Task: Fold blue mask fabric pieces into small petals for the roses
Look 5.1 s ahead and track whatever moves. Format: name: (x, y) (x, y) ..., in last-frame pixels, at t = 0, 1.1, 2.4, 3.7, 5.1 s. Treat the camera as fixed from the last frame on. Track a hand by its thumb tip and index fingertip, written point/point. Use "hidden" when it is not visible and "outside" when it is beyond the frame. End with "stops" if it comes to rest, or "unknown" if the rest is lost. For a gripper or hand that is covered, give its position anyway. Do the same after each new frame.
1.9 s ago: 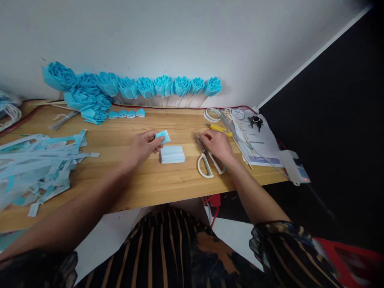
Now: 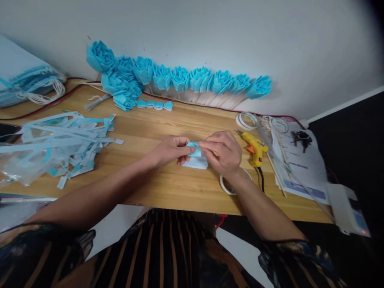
small blue mask fabric piece: (194, 149) (193, 147) (196, 141) stops
left hand: (197, 151)/(189, 155) (198, 148)/(190, 152) (199, 148)/(193, 150) (194, 143)/(188, 145) (196, 142)/(188, 150)
right hand: (203, 147)/(195, 146) (200, 148)/(193, 147) (200, 144)/(198, 129) (227, 145)/(226, 145) (212, 133)/(210, 136)

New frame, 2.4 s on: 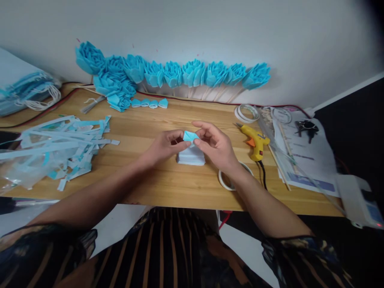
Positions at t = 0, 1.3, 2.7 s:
right hand: (194, 140)/(192, 124) (225, 139)/(224, 140) (206, 128)/(204, 131)

